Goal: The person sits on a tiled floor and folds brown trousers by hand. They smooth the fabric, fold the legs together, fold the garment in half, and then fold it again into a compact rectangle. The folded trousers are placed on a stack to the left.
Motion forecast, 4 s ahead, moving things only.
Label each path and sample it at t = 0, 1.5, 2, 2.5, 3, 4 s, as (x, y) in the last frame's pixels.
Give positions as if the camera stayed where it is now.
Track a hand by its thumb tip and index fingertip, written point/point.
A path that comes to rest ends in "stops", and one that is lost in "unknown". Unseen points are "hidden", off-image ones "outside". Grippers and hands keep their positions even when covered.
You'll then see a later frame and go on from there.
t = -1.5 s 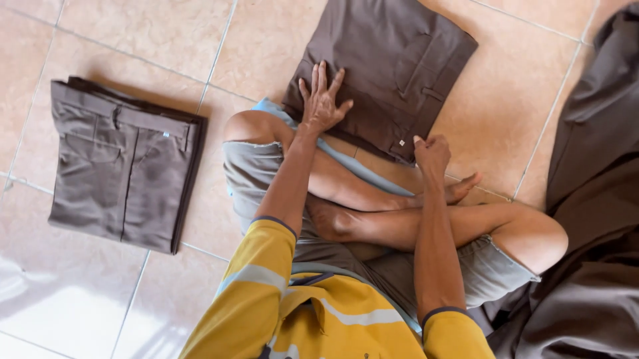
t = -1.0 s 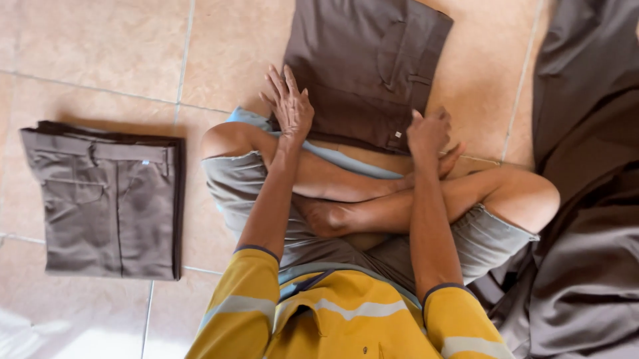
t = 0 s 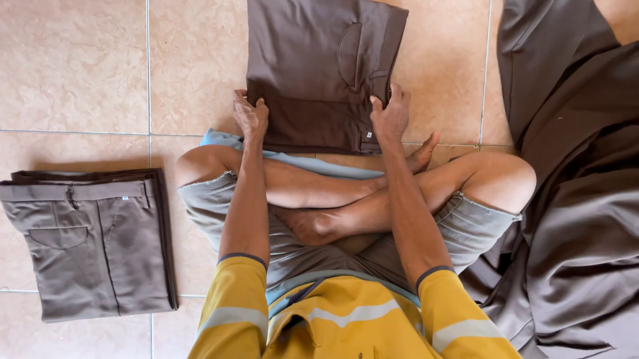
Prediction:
brown trousers: (323, 74) (324, 78) (169, 152) outside (68, 270) (66, 260)
left hand: (260, 99)/(246, 92) (265, 92)/(251, 84) (112, 196)/(117, 198) outside (119, 314)/(118, 323) (127, 298)/(100, 336)
right hand: (372, 98)/(394, 84) (380, 89)/(390, 89) (266, 93)/(272, 89) (3, 212)/outside (124, 209)/(95, 198) (142, 174)/(121, 151)

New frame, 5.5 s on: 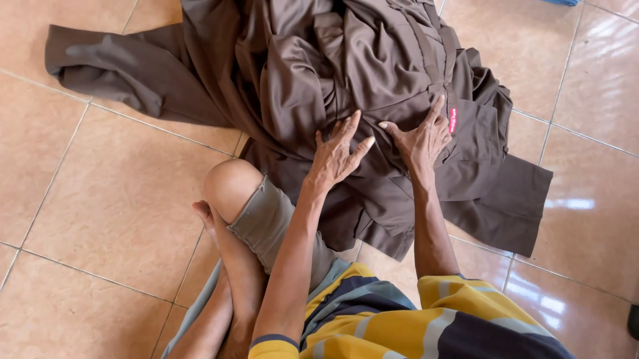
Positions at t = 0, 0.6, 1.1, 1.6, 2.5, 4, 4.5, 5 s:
brown trousers: (359, 70) (367, 77) (300, 97) (106, 203) (124, 264) (149, 325) (141, 319) outside
left hand: (374, 141)/(361, 110) (327, 145)/(324, 122) (214, 156)/(212, 133) (63, 311)/(37, 325) (135, 316)/(135, 337) (158, 341)/(127, 344) outside outside
right hand: (379, 126)/(444, 98) (324, 192)/(336, 182) (306, 149)/(339, 96) (164, 171)/(151, 159) (149, 249)/(135, 232) (155, 278)/(138, 265) (135, 236)/(119, 223) (133, 346)/(140, 338)

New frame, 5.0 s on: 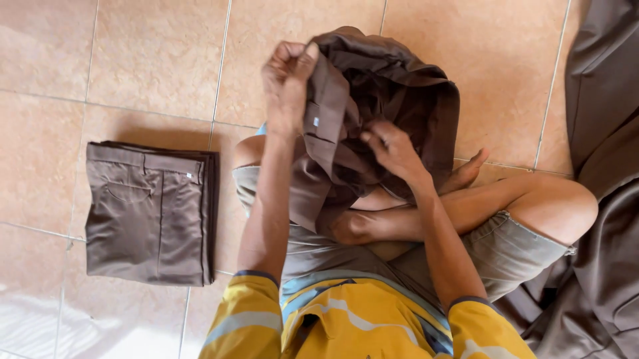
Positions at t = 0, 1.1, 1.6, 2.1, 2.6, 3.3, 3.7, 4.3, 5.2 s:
brown trousers: (371, 120) (375, 119) (377, 114) (365, 119) (354, 117) (376, 123) (387, 128) (368, 120) (349, 79)
left hand: (313, 49)/(311, 56) (391, 130)/(363, 95) (424, 128)/(424, 80) (311, 85)/(312, 89) (268, 96)/(271, 104) (420, 59)/(413, 68) (451, 94)/(461, 86) (377, 74)/(373, 68) (223, 83)/(221, 88)
right hand: (364, 139)/(364, 139) (435, 118)/(439, 117) (418, 124)/(421, 112) (431, 115)/(434, 106) (434, 169)/(416, 144) (506, 119)/(511, 150) (457, 148)/(464, 121) (417, 93)/(421, 78) (468, 133)/(468, 124)

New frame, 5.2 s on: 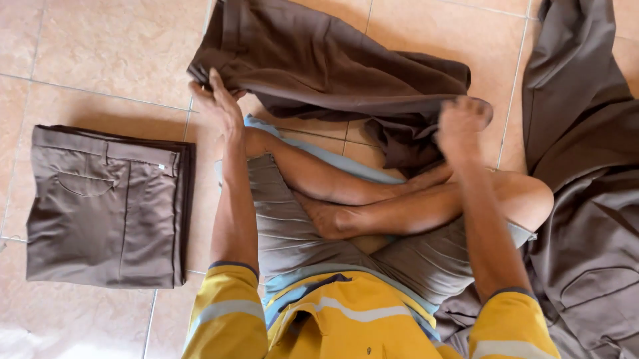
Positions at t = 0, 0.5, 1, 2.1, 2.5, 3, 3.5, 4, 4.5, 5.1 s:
brown trousers: (339, 75) (352, 74) (365, 91) (363, 93) (364, 81) (369, 75) (382, 74) (341, 62) (327, 79) (331, 91)
left hand: (211, 69)/(207, 75) (187, 93)/(182, 99) (191, 88)/(181, 95) (191, 90)/(180, 103) (189, 95)/(176, 113) (241, 80)/(208, 73) (366, 100)/(378, 91) (259, 53)/(265, 43) (240, 91)/(242, 78) (227, 94)/(230, 83)
right hand: (444, 134)/(444, 126) (439, 135)/(439, 140) (385, 150)/(387, 128) (397, 130)/(397, 125) (419, 114)/(417, 105) (404, 106)/(404, 104) (417, 107)/(415, 99) (417, 97)/(418, 94) (425, 122)/(423, 107) (403, 153)/(402, 155)

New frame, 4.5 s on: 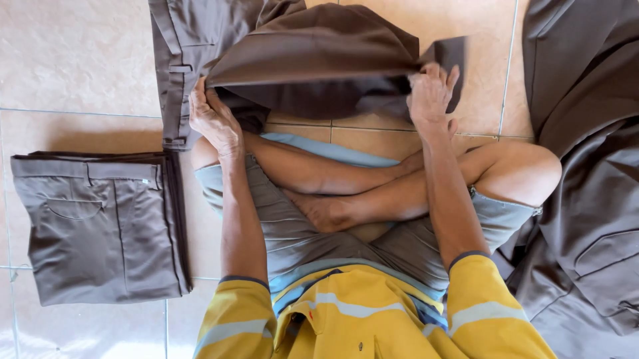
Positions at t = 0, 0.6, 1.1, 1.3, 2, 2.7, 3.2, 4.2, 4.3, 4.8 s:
brown trousers: (300, 62) (305, 75) (300, 71) (300, 68) (298, 79) (306, 56) (294, 13) (286, 49) (286, 45) (290, 46)
left hand: (205, 91)/(203, 77) (193, 96)/(194, 82) (190, 93)/(190, 81) (190, 96)/(192, 83) (188, 97)/(191, 85) (190, 86)/(198, 80) (132, 16)/outside (289, 97)/(283, 76) (290, 104)/(286, 84) (287, 101)/(287, 99)
right hand: (415, 93)/(411, 75) (393, 132)/(393, 134) (411, 104)/(415, 90) (406, 115)/(406, 103) (401, 120)/(394, 114) (523, 62)/(525, 51) (578, 8)/outside (414, 91)/(417, 92) (417, 91)/(416, 90) (410, 87)/(419, 83)

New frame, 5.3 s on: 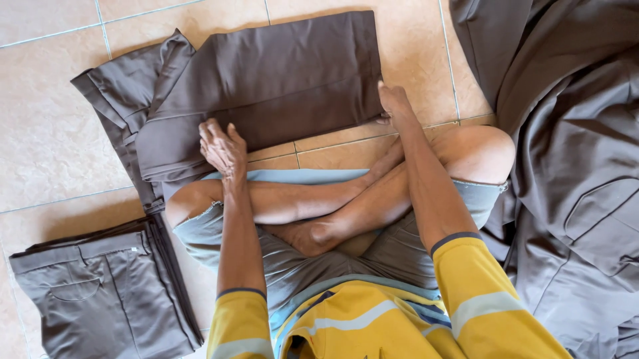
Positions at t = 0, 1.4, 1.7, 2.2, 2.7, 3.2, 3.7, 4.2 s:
brown trousers: (240, 95) (234, 107) (246, 108) (243, 108) (245, 106) (240, 105) (234, 113) (221, 111)
left hand: (233, 127)/(220, 121) (244, 127)/(232, 117) (279, 141)/(268, 122) (278, 142)/(280, 144) (279, 140)/(265, 134) (264, 140)/(247, 120) (320, 162)/(319, 137) (320, 161)/(316, 147)
right hand: (373, 83)/(386, 91) (367, 106)/(378, 99) (377, 82)/(391, 89) (384, 82)/(385, 88) (389, 102)/(396, 82) (383, 90)/(391, 88) (359, 43)/(363, 39) (324, 103)/(337, 102)

